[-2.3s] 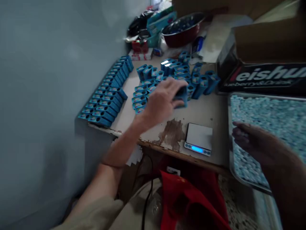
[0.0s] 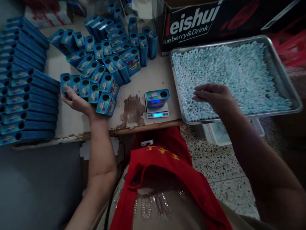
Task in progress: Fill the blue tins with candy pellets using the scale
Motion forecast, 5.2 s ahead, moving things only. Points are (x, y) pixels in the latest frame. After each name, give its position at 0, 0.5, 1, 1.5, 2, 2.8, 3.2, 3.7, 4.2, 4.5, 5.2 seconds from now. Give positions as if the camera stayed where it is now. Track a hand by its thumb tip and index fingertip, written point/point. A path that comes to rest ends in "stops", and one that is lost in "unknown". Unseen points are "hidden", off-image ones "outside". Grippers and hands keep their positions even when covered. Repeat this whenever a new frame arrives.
blue candy tin: (157, 98) (157, 98) (157, 98) (157, 98) (157, 98) (157, 98) (46, 36) (34, 70) (29, 70) stops
blue candy tin: (106, 104) (124, 109) (124, 109) (124, 109) (124, 109) (124, 109) (124, 109) (124, 109) (122, 111) (119, 112) (155, 98)
blue candy tin: (66, 82) (61, 87) stops
left hand: (63, 87)/(63, 88) (63, 85)/(60, 86) (82, 99)/(67, 96) (113, 107)/(110, 101) (141, 106)/(135, 95) (163, 103)/(155, 87) (72, 51)/(50, 23) (47, 64)/(39, 67) (48, 78)/(25, 61) (49, 93)/(34, 79) (86, 117)/(80, 108)
right hand: (195, 92)/(196, 90) (188, 105)/(194, 96) (205, 82)/(205, 86) (201, 82)/(200, 86) (193, 86)/(193, 85) (157, 86)/(161, 92) (178, 88)/(176, 95) (144, 95)/(144, 94) (137, 106)/(131, 107) (130, 107)/(128, 109) (166, 92)/(165, 94)

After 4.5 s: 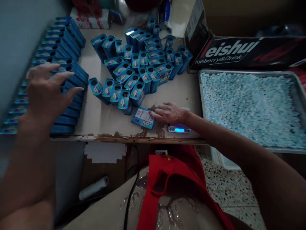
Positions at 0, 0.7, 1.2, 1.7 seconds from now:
blue candy tin: (144, 118) (185, 112) (188, 113) (188, 113)
left hand: (84, 88)/(74, 74) (115, 118)/(114, 110) (143, 127)/(144, 126) (137, 124)/(137, 123)
right hand: (154, 114)/(150, 116) (196, 108)/(192, 109) (209, 99)/(207, 97) (211, 114)/(210, 112)

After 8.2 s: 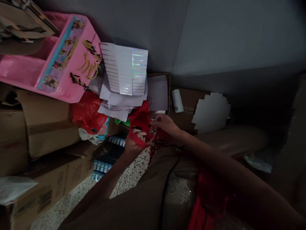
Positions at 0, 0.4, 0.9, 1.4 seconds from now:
red fabric bag: (141, 123) (133, 124) (134, 108) (140, 118)
left hand: (154, 142)/(146, 133) (140, 144)/(132, 131) (130, 134)/(115, 115) (118, 123)/(118, 127)
right hand: (150, 121)/(156, 122) (143, 111)/(143, 104) (155, 95)/(153, 95) (149, 96)/(153, 98)

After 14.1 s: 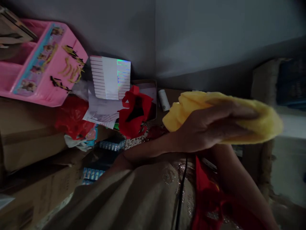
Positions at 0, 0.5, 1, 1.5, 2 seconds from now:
yellow cloth: (221, 118) (161, 118) (134, 118) (132, 129) hidden
left hand: (230, 121)/(251, 116) (130, 115)/(121, 111) (114, 112)/(113, 113) (133, 100)/(131, 95) (180, 118)/(176, 118)

